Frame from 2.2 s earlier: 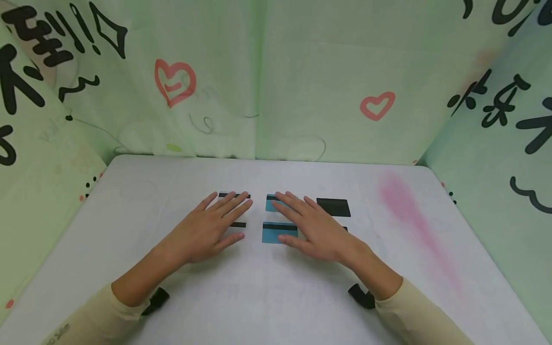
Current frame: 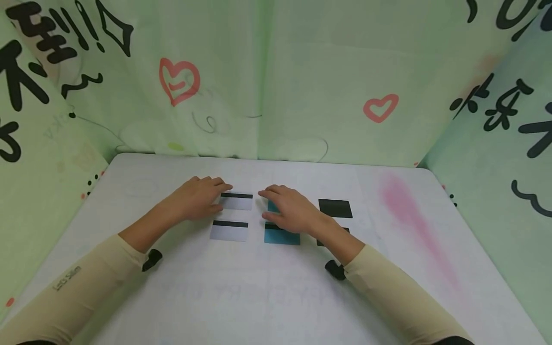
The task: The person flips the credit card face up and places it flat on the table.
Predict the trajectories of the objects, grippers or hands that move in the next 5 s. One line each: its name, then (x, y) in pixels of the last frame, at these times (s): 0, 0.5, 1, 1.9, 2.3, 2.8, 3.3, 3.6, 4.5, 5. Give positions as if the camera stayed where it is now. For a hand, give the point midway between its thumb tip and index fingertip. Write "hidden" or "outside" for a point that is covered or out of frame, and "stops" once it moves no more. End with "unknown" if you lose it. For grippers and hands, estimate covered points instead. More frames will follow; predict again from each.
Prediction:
right hand: (269, 203) (268, 201) (264, 200) (259, 201) stops

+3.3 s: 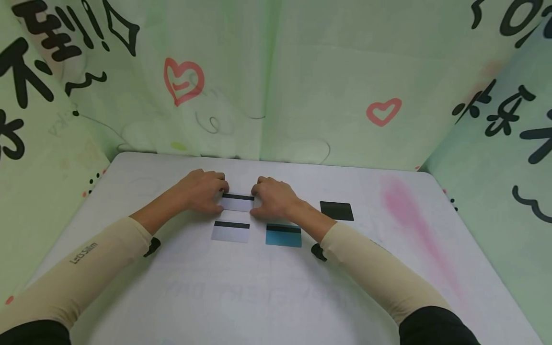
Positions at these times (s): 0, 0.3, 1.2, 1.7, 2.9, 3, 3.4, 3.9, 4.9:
silver credit card: (238, 202) (238, 202) (238, 202) (239, 201) (242, 200) (242, 200) (243, 201) (246, 202) (250, 199)
right hand: (260, 202) (260, 203) (260, 202) (259, 202) (263, 201) (264, 200) (264, 200) (267, 200) (270, 195)

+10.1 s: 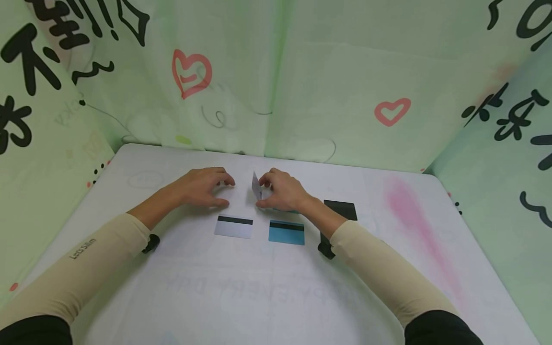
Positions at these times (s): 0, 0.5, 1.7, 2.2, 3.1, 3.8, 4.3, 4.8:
silver credit card: (256, 188) (255, 187) (250, 192) (249, 192) (249, 193) (245, 195) stops

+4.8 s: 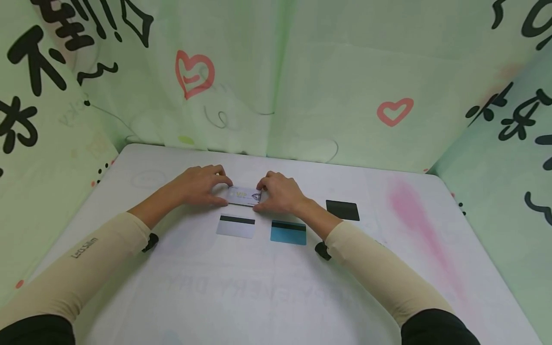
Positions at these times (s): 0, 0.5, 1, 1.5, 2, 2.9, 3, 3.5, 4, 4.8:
left hand: (238, 195) (238, 195) (238, 195) (238, 195) (237, 196) (232, 210) (232, 213) (233, 221) stops
right hand: (264, 198) (264, 199) (264, 199) (264, 199) (266, 199) (264, 214) (264, 217) (260, 225) stops

